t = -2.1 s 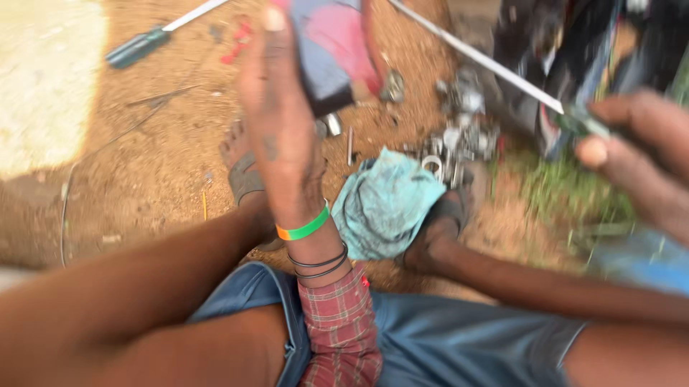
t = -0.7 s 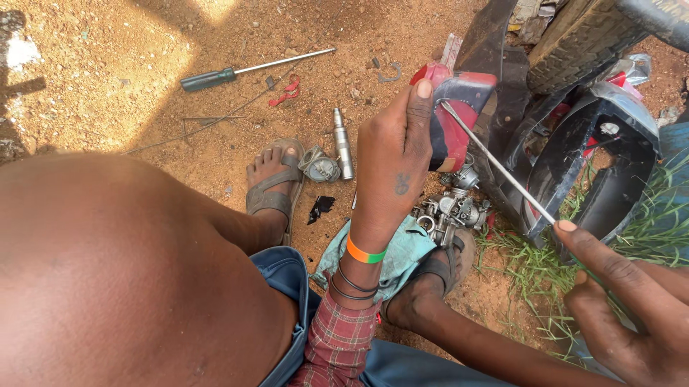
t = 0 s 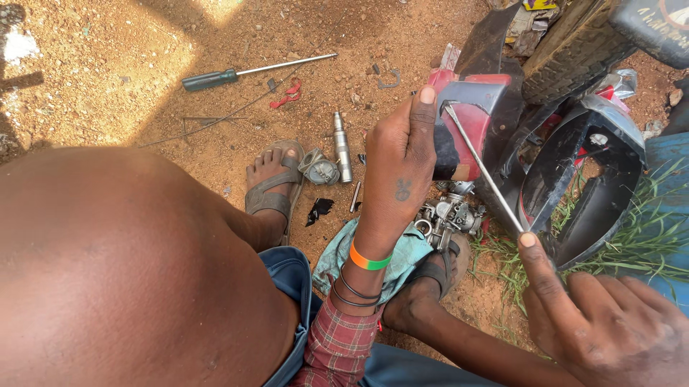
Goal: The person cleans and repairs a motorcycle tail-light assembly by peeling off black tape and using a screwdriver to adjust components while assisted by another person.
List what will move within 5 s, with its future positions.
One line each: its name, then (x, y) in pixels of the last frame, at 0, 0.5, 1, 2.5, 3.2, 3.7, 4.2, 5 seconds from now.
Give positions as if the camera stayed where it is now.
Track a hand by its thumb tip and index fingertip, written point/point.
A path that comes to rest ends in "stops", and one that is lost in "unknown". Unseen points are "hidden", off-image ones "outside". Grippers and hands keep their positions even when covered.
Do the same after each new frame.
red tail-light cover: (469, 124) (466, 122) (463, 119) (542, 146) (476, 110) (475, 101) (481, 116) (462, 98)
green-handled flat screwdriver: (512, 219) (511, 213) (509, 209) (571, 204) (600, 162) (611, 130) (540, 120) (450, 176)
piece of black tape: hidden hidden hidden hidden hidden hidden (465, 168) (431, 147)
left hand: (430, 92)/(428, 128) (417, 88)/(436, 117) (410, 84)/(445, 93) (441, 95)/(477, 99) (436, 97)/(465, 93) (500, 144)/(503, 114) (503, 133)/(486, 124) (399, 72)/(431, 68)
right hand: (549, 294)/(526, 239) (550, 282)/(529, 231) (548, 275)/(525, 226) (598, 235)/(600, 203) (622, 194)/(630, 172) (582, 138)/(567, 136) (522, 141)/(524, 156) (479, 192)/(496, 174)

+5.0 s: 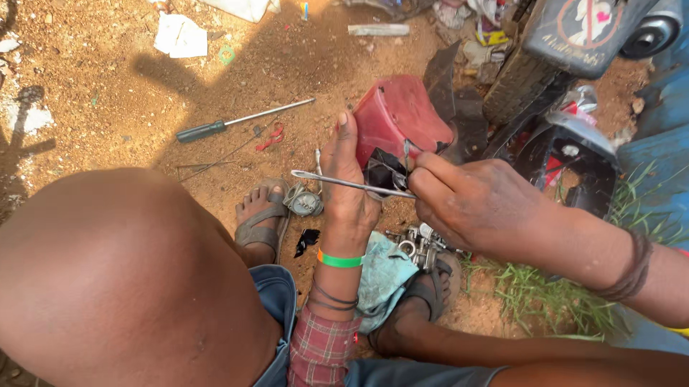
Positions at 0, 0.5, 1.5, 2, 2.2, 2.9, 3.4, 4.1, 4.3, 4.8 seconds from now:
red tail-light cover: (398, 127) (276, 153) (336, 105) (356, 132) (367, 136) (325, 136) (330, 134) (358, 123) (377, 125) (339, 109)
green-handled flat screwdriver: (393, 192) (341, 352) (428, 139) (394, 140) (385, 154) (438, 160) (479, 95) (437, 96) (437, 109) (431, 102)
piece of black tape: (385, 170) (293, 161) (347, 162) (380, 163) (372, 167) (402, 171) (376, 162) stops
left hand: (340, 112)/(371, 106) (256, 141)/(264, 123) (399, 148)/(402, 139) (321, 117)/(351, 110) (310, 116)/(340, 102) (274, 136)/(287, 121) (285, 123)/(296, 110) (287, 136)/(318, 119) (337, 150)/(353, 149) (371, 147)/(371, 126)
right hand: (419, 204)/(429, 187) (391, 325)/(395, 311) (402, 141)/(405, 155) (394, 164)/(400, 178) (388, 177)/(395, 179) (419, 176)/(417, 163) (456, 95)/(459, 103) (416, 96)/(408, 98) (408, 133)/(401, 92) (413, 121)/(404, 84)

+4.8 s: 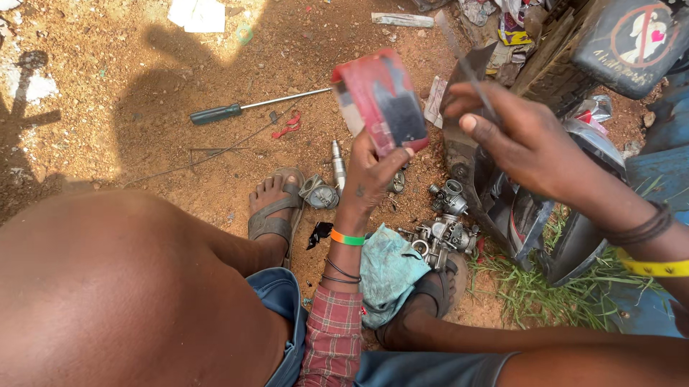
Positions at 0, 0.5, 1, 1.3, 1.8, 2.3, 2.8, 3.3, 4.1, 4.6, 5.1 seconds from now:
red tail-light cover: (380, 102) (331, 116) (323, 114) (329, 119) (339, 105) (352, 108) (348, 113) (356, 113) (410, 115) (429, 124) (390, 140)
green-handled flat screwdriver: (487, 105) (422, 180) (384, 177) (406, 192) (409, 181) (383, 167) (379, 163) (398, 111) (462, 94) (524, 55) (534, 74)
left hand: (411, 146)/(411, 123) (337, 119)/(339, 108) (326, 108)/(326, 98) (306, 108)/(318, 93) (347, 114)/(349, 100) (341, 113)/(359, 110) (348, 120)/(370, 153) (350, 125)/(360, 107) (421, 129)/(428, 102) (420, 140)/(423, 114) (380, 131)/(375, 123)
right hand: (465, 123)/(458, 83) (425, 205)/(400, 152) (421, 221)/(387, 170) (411, 216)/(386, 166) (413, 194)/(382, 144) (383, 179)/(367, 136) (383, 174)/(370, 130) (403, 122)/(401, 76) (452, 106)/(463, 96) (503, 70)/(514, 75) (506, 18)/(491, 12)

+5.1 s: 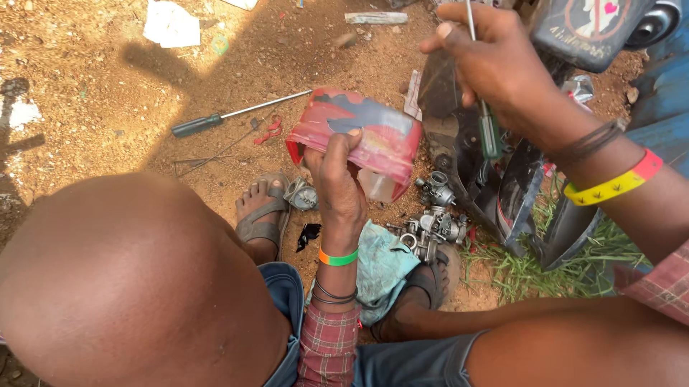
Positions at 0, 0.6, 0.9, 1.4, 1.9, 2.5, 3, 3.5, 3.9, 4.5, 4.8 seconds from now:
red tail-light cover: (357, 140) (316, 136) (335, 142) (349, 138) (356, 142) (326, 135) (350, 136) (345, 136) (348, 132) (356, 133) (360, 133)
green-handled flat screwdriver: (479, 70) (352, 154) (356, 149) (391, 119) (393, 112) (430, 116) (405, 95) (498, 68) (445, 94) (414, 138) (422, 150)
left hand: (347, 132)/(343, 126) (292, 120)/(314, 124) (308, 123)/(348, 136) (341, 123)/(373, 149) (341, 122)/(376, 130) (328, 115)/(321, 103) (365, 127)/(376, 125) (350, 128)/(332, 110) (351, 116)/(358, 115) (288, 122)/(325, 102) (312, 125)/(340, 121)
right hand: (446, 22)/(435, 19) (395, 200)/(356, 148) (403, 198)/(366, 143) (377, 157)/(384, 121) (398, 131)/(409, 123) (406, 120)/(403, 111) (392, 116)/(402, 107) (469, 61)/(476, 75) (422, 95)/(413, 82) (415, 154)/(398, 105) (427, 165)/(403, 127)

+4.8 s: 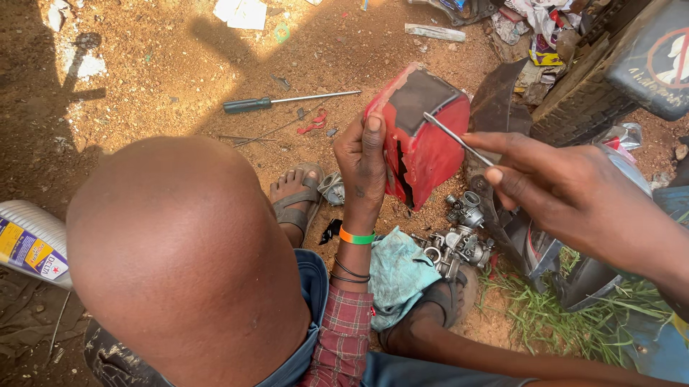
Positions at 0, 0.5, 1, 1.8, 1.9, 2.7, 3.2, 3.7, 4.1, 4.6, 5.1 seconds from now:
red tail-light cover: (418, 133) (416, 136) (405, 139) (398, 123) (422, 132) (461, 134) (480, 124) (486, 115) (492, 130) (490, 125) (469, 132)
left hand: (373, 119)/(397, 119) (402, 114)/(409, 113) (398, 120)/(409, 130) (392, 115)/(388, 106) (414, 117)/(412, 109) (494, 137)/(471, 138) (483, 129)/(476, 127) (560, 159)/(512, 117) (538, 166)/(527, 154) (516, 176)/(507, 168) (527, 160)/(509, 150)
right hand: (489, 177)/(468, 134) (504, 180)/(491, 139) (480, 191)/(468, 136) (453, 177)/(450, 154) (463, 167)/(462, 138) (497, 166)/(509, 155) (604, 139)/(600, 117) (560, 143)/(565, 132) (560, 130)/(563, 124) (545, 138)/(545, 108) (524, 136)/(532, 129)

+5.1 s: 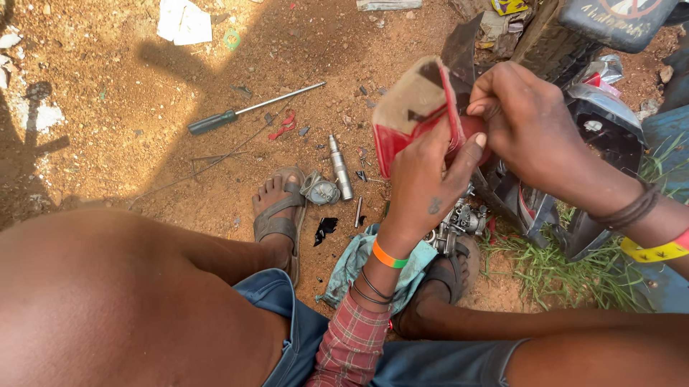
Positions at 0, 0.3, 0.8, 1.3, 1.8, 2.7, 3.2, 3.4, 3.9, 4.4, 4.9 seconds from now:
red tail-light cover: (422, 118) (600, 196) (429, 129) (386, 76) (384, 85) (399, 82) (319, 73) (351, 83) (377, 77) (439, 148) (445, 149)
green-handled flat screwdriver: hidden (397, 205) (397, 205) (397, 205) (397, 205) (397, 205) (403, 193) (405, 189) (408, 180) (593, 183) (572, 180)
left hand: (486, 136)/(468, 128) (600, 261)/(572, 242) (453, 171)/(445, 151) (414, 152)/(415, 134) (415, 165)/(391, 132) (429, 141)/(415, 110) (364, 113)/(338, 94) (381, 126)/(365, 111) (382, 137)/(378, 117) (350, 106)/(377, 157) (371, 112)/(366, 166)
right hand: (483, 108)/(488, 101) (523, 56)/(529, 56) (502, 36)/(487, 18) (445, 145)/(438, 53) (443, 169)/(446, 122) (463, 178)/(460, 156) (388, 193)/(401, 173) (383, 199)/(391, 190) (402, 160)/(406, 153) (674, 149)/(677, 150) outside/(666, 186)

